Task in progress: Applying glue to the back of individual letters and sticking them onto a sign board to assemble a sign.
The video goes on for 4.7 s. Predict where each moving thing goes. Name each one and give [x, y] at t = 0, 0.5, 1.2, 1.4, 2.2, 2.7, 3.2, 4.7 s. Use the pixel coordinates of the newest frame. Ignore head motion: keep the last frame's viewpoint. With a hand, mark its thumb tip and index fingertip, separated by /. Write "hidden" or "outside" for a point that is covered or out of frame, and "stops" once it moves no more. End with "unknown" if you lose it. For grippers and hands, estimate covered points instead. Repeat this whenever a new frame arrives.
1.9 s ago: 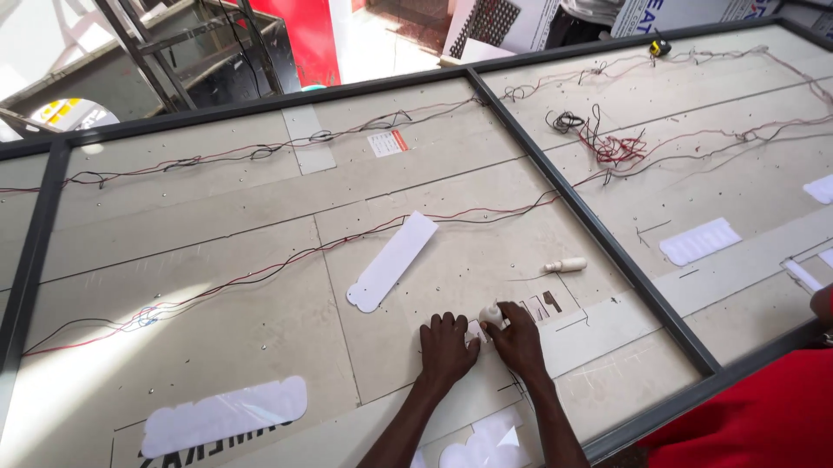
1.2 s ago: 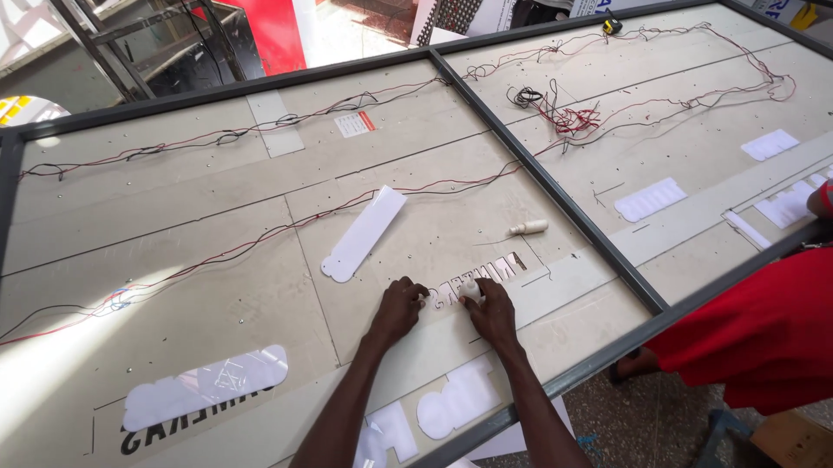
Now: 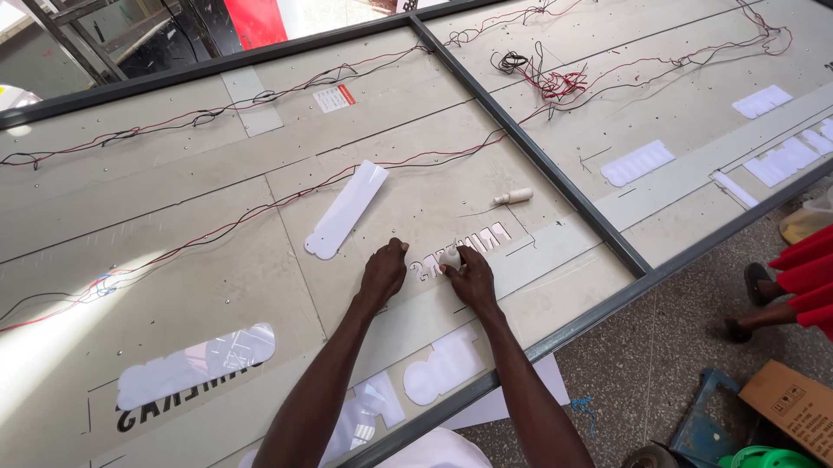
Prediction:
small white glue squeeze bottle: [449, 259] [447, 259] [449, 260] [450, 260] [452, 261] [484, 245] [482, 266] [479, 258]
left hand: [403, 250]/[404, 257] [410, 270]/[410, 270] [416, 281]/[422, 281] [410, 284]/[414, 285] [417, 278]/[422, 282] [446, 269]/[443, 268] [444, 273]/[441, 277] [427, 277]/[430, 273]
right hand: [440, 266]/[451, 254] [438, 267]/[448, 255] [439, 268]/[452, 256] [439, 268]/[452, 256] [440, 265]/[456, 258] [476, 258]/[485, 249] [474, 270]/[482, 256] [471, 268]/[481, 254]

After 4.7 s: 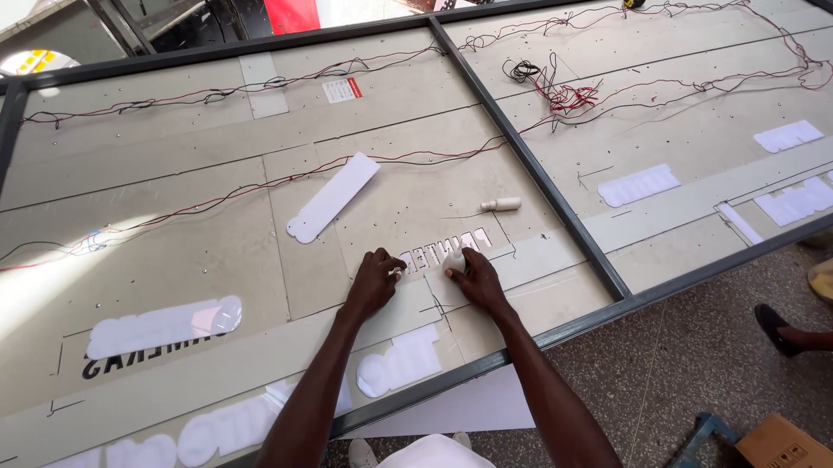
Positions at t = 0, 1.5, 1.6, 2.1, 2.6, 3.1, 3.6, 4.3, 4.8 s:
small white glue squeeze bottle: [453, 263] [453, 260] [452, 261] [451, 264] [451, 261] [458, 261] [458, 254] [508, 240] [502, 256]
left hand: [398, 275]/[403, 272] [419, 261]/[421, 255] [420, 260]/[420, 256] [421, 253]/[420, 254] [347, 223]/[340, 222] [415, 257]/[415, 252] [421, 252]/[421, 249] [425, 245]/[424, 247] [437, 252]/[441, 248]
right hand: [443, 272]/[456, 259] [444, 269]/[455, 256] [443, 269]/[455, 256] [440, 270]/[452, 256] [441, 271]/[454, 258] [448, 268]/[460, 257] [448, 260]/[460, 248] [495, 256]/[504, 245] [493, 261]/[507, 248]

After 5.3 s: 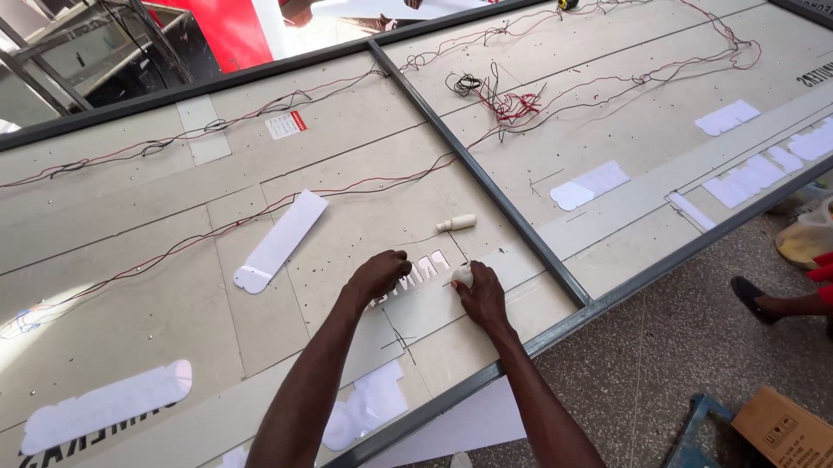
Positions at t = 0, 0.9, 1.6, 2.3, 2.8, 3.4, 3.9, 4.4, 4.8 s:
left hand: [399, 279]/[400, 280] [388, 284]/[404, 282] [371, 269]/[373, 266] [383, 277]/[387, 279] [392, 278]/[387, 273] [338, 265]/[336, 260] [373, 279]/[386, 278] stops

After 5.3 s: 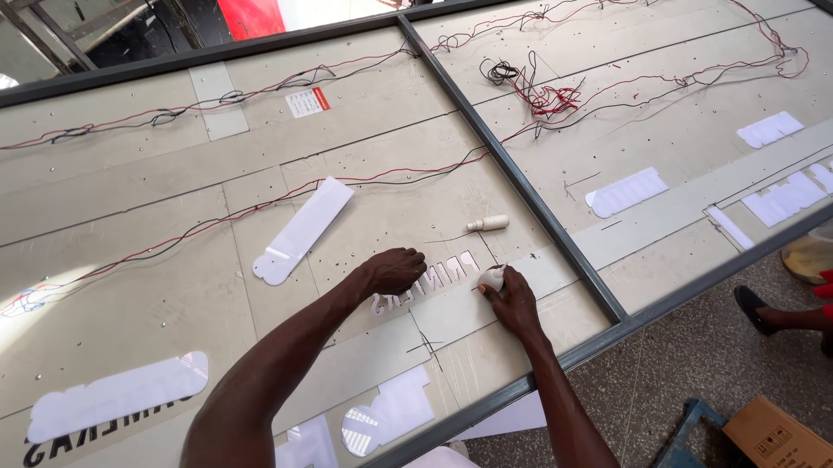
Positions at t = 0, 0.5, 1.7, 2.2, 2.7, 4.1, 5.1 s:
left hand: [409, 281]/[413, 272] [336, 228]/[335, 227] [400, 289]/[404, 292] [400, 290]/[405, 290] [399, 292]/[403, 294] [396, 288]/[403, 288] [404, 295]/[407, 284]

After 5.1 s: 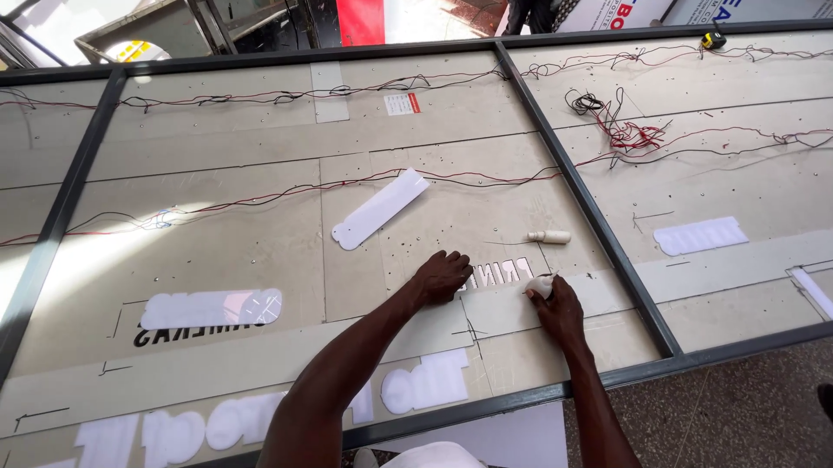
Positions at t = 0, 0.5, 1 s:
left hand: [455, 287]/[460, 278] [460, 288]/[461, 277] [441, 274]/[433, 279]

